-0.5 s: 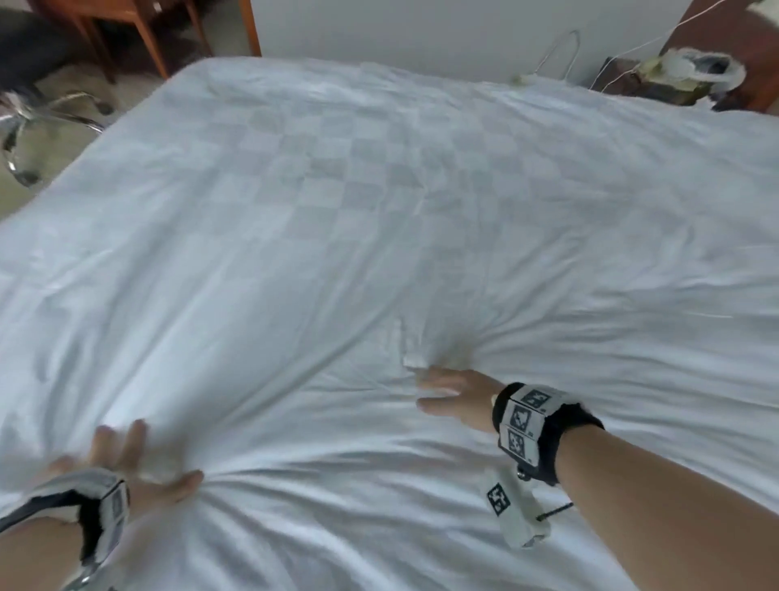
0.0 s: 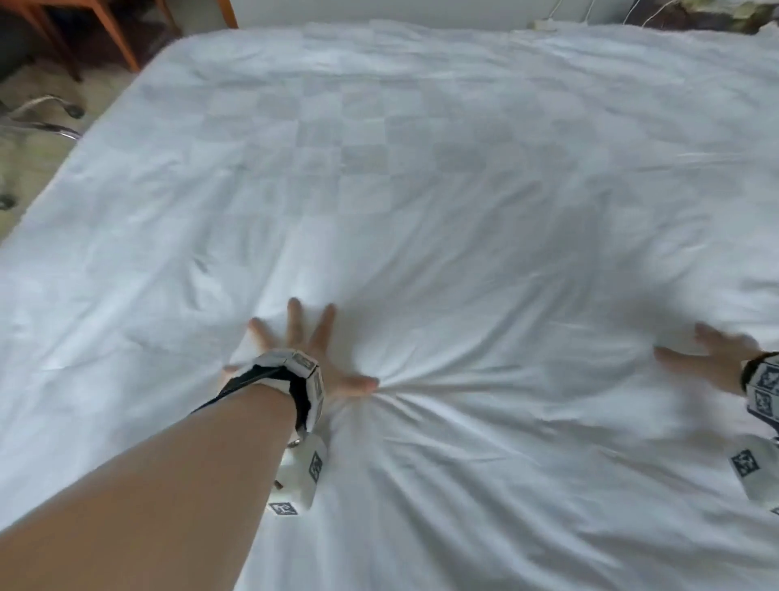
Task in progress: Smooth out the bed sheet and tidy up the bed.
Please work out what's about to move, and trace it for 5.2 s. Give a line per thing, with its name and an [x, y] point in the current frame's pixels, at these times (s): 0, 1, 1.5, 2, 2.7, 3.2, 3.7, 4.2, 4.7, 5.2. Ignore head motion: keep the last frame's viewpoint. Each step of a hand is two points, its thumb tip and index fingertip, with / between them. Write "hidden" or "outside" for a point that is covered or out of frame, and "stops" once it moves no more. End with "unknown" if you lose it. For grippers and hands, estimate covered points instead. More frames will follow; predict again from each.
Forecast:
white checkered bed sheet: [414, 292] [254, 303] [294, 247] [342, 227] [447, 214] [475, 188] [420, 176] [356, 61] [412, 49] [445, 65]
left hand: [376, 388]/[332, 304] [94, 416]/[96, 316] [97, 407]/[94, 315] unknown
right hand: [634, 349]/[696, 328] [126, 399]/[217, 322] [140, 408]/[241, 322] [144, 396]/[258, 318] [409, 253]/[453, 282] [306, 187]/[368, 172] [245, 168]/[287, 159] [256, 87]/[321, 94] [304, 100]/[320, 107] [345, 54]/[350, 87]

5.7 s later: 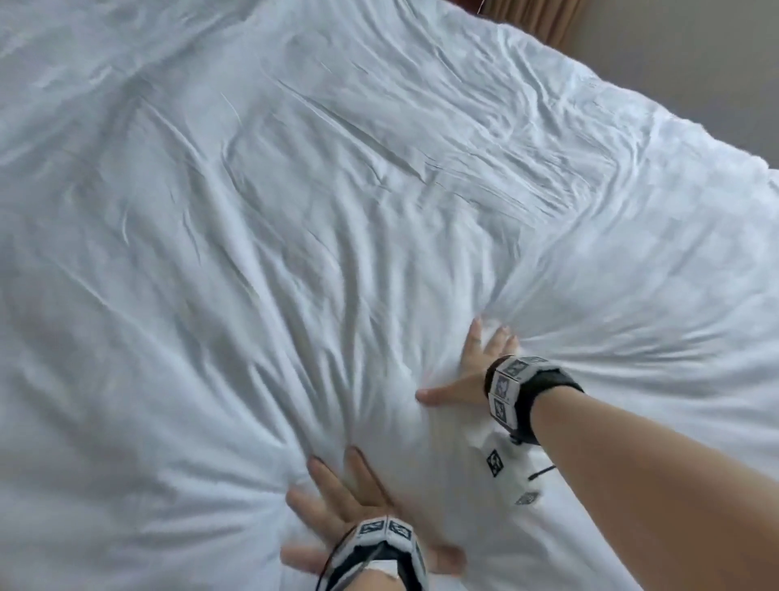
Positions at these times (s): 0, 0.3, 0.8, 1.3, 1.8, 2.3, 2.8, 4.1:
white checkered bed sheet: [389, 280] [353, 243] [417, 193] [342, 149] [266, 107] [349, 87] [307, 104] [300, 48]
left hand: [425, 490]/[378, 482] [357, 460]/[325, 371] [411, 284]/[398, 231] [249, 223]/[192, 198] [139, 180]/[152, 175] [333, 149]/[357, 126] [192, 122]/[181, 86] [201, 91]/[178, 58]
right hand: [413, 402]/[478, 318] [381, 435]/[445, 340] [434, 385]/[444, 365] [428, 230]/[493, 231] [171, 219]/[259, 185] unknown

